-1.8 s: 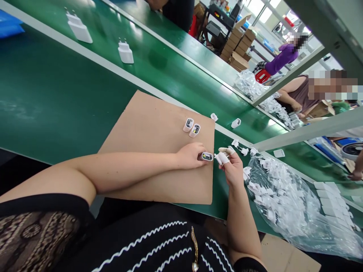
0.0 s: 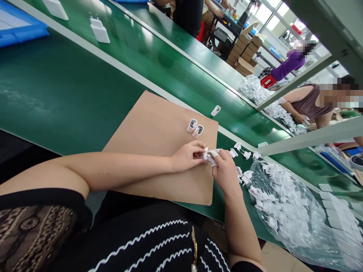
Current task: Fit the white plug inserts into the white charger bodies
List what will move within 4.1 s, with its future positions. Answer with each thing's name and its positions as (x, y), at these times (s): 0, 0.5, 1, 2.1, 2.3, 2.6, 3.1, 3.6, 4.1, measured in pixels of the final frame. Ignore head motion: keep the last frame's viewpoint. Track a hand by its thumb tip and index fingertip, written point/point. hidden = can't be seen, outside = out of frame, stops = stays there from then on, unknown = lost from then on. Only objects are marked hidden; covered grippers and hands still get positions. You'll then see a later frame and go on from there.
white charger body: (208, 157) (206, 155) (210, 159) (176, 79) (169, 79) (174, 77) stops
white charger body: (216, 110) (216, 110) (216, 110) (216, 110) (194, 89) (221, 134) (211, 163) stops
white plug insert: (209, 156) (207, 154) (212, 159) (176, 75) (168, 76) (173, 74) stops
white plug insert: hidden hidden hidden (231, 151) (226, 151) (223, 153) (217, 162) (218, 157) (211, 163)
left hand: (207, 161)/(209, 155) (205, 160)/(208, 156) (206, 161)/(209, 155) (188, 95)/(181, 89) (187, 90)/(183, 89) (208, 135)/(206, 128) (209, 171)/(211, 160) (210, 167)/(211, 163) (211, 166)/(210, 165)
right hand: (216, 162)/(207, 158) (218, 163)/(209, 159) (215, 161)/(210, 161) (243, 152)/(235, 147) (241, 150)/(233, 148) (238, 150)/(231, 153) (221, 164)/(220, 157) (222, 160)/(219, 152) (219, 164)/(212, 162)

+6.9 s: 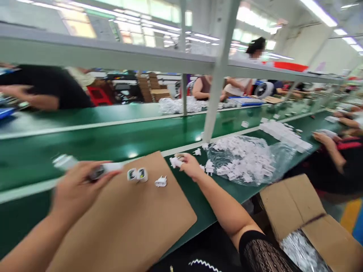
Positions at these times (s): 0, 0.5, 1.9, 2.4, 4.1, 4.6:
white charger body: hidden (157, 190) (148, 192) (144, 194) (137, 201) (106, 150)
white plug insert: (175, 162) (137, 185) (130, 196) (128, 198) (131, 202) (106, 147)
right hand: (174, 163)/(174, 157) (162, 178)/(162, 171) (170, 183)/(162, 188) (164, 186)/(158, 189) (162, 179)/(155, 170) (162, 182)/(159, 175)

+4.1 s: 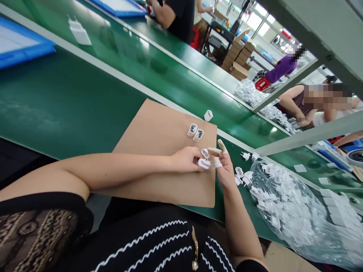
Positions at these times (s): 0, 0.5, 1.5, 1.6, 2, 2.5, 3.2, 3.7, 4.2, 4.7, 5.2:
white charger body: (204, 163) (191, 96) (143, 58) stops
white charger body: (208, 116) (208, 116) (206, 154) (203, 160) (204, 160) (203, 159) (205, 160) (198, 111) (182, 100) (169, 91) (169, 91)
white charger body: hidden hidden (249, 136) (249, 136) (249, 136) (249, 136) (249, 136) (249, 136) (249, 136) (228, 147) (202, 160)
white plug insert: (205, 162) (192, 94) (139, 55) stops
white plug insert: (205, 153) (206, 153) (224, 150) (222, 151) (212, 157) (206, 158) (207, 159) (199, 110) (184, 97) (170, 86) (170, 86)
white plug insert: hidden hidden hidden hidden hidden hidden hidden hidden hidden (242, 165) (228, 159)
left hand: (205, 171)/(203, 165) (192, 102)/(186, 101) (213, 159)/(211, 152) (209, 166)/(206, 161) (206, 166)/(207, 162) (205, 165)/(203, 164) (206, 166)/(200, 164) (206, 119)/(202, 113) (207, 104)/(199, 89) (222, 123)/(219, 118) (204, 164)/(209, 160)
right hand: (214, 156)/(213, 144) (206, 155)/(207, 148) (226, 154)/(226, 147) (224, 155)/(225, 147) (216, 160)/(215, 153) (215, 164)/(206, 161) (213, 163)/(205, 160) (238, 182)/(239, 172) (233, 166)/(237, 159) (245, 160)/(240, 158) (227, 162)/(228, 154)

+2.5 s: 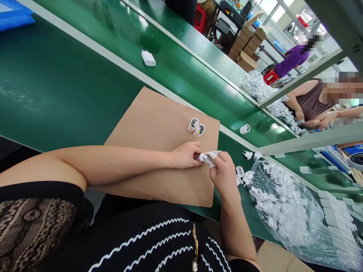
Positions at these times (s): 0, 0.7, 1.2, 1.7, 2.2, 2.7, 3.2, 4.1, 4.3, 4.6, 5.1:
white charger body: (203, 157) (206, 160) (215, 108) (171, 76) outside stops
white charger body: (244, 129) (244, 129) (244, 129) (244, 129) (228, 141) (205, 160) (202, 158) stops
white plug insert: (206, 156) (208, 160) (215, 106) (172, 72) outside stops
white plug insert: hidden hidden hidden hidden (262, 176) (241, 165) (215, 159) (207, 156) (205, 155) (199, 155) (201, 158)
left hand: (205, 164)/(202, 163) (206, 165)/(200, 163) (208, 114)/(204, 107) (210, 98)/(203, 80) (225, 119)/(222, 114) (203, 163)/(209, 159) (202, 166)/(203, 158) (208, 164)/(207, 158) (202, 167)/(205, 152) (201, 164)/(202, 159) (201, 166)/(200, 161)
right hand: (216, 163)/(206, 160) (213, 162)/(205, 159) (238, 182)/(239, 172) (234, 165)/(238, 158) (248, 161)/(242, 158) (229, 162)/(229, 153) (217, 156)/(218, 149) (212, 160)/(208, 150) (210, 159)/(209, 150) (208, 159)/(203, 153) (209, 160)/(202, 157)

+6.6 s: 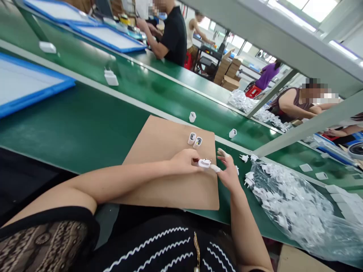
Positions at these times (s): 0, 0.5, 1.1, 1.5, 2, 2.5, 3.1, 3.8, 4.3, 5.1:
white charger body: (205, 163) (178, 107) (164, 100) stops
white charger body: (192, 116) (192, 116) (189, 115) (216, 161) (207, 165) (205, 164) (202, 162) (202, 162) (207, 164) (194, 110)
white charger body: (233, 133) (233, 133) (233, 133) (233, 133) (233, 133) (233, 133) (233, 133) (233, 133) (233, 133) (196, 107)
white plug insert: (205, 162) (181, 104) (171, 99) stops
white plug insert: hidden (234, 168) (243, 166) (239, 160) (219, 162) (206, 162) (202, 161) (202, 160) (208, 163) (192, 107)
left hand: (204, 167)/(201, 163) (181, 112)/(175, 111) (184, 116)/(183, 114) (209, 163)/(209, 156) (207, 172)/(206, 167) (206, 171)/(206, 168) (206, 170)/(205, 169) (206, 170)/(203, 170) (208, 171)/(203, 170) (185, 112)/(179, 100)
right hand: (214, 164)/(219, 151) (228, 169)/(227, 162) (223, 159)/(227, 162) (228, 160)/(226, 156) (218, 162)/(218, 156) (212, 164)/(211, 161) (211, 165)/(205, 160) (211, 165)/(205, 161) (211, 164)/(208, 158) (237, 165)/(239, 159)

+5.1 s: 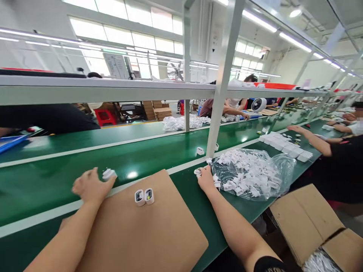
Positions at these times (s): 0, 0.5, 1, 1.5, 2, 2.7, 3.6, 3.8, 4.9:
white charger body: (109, 175) (11, 216) stops
white charger body: (112, 168) (64, 176) (167, 211) (165, 213) (163, 214) (108, 181) (79, 191) stops
white charger body: (200, 151) (200, 151) (200, 151) (200, 151) (200, 151) (200, 151) (153, 164) (167, 204) (172, 207)
white plug insert: (107, 172) (14, 208) (14, 208) (14, 208) (14, 208) (14, 208) (14, 208) (14, 208) hidden
white plug insert: (198, 172) (194, 173) (160, 201) (151, 218) (153, 219) (107, 179) (75, 187) stops
white plug insert: hidden hidden hidden hidden hidden (196, 185) (182, 182) (176, 189) (165, 209)
left hand: (113, 176)/(98, 169) (79, 177)/(71, 175) (169, 217)/(170, 210) (170, 217)/(169, 215) (171, 218)/(168, 217) (116, 180)/(109, 182) (158, 170)/(155, 166) (168, 207)/(167, 205) (171, 214)/(165, 218)
right hand: (200, 176)/(198, 170) (191, 170)/(191, 170) (174, 195)/(172, 190) (174, 208)/(165, 212) (175, 208)/(166, 200) (198, 188)/(193, 181) (183, 182)/(183, 175) (177, 193)/(175, 185) (172, 205)/(163, 208)

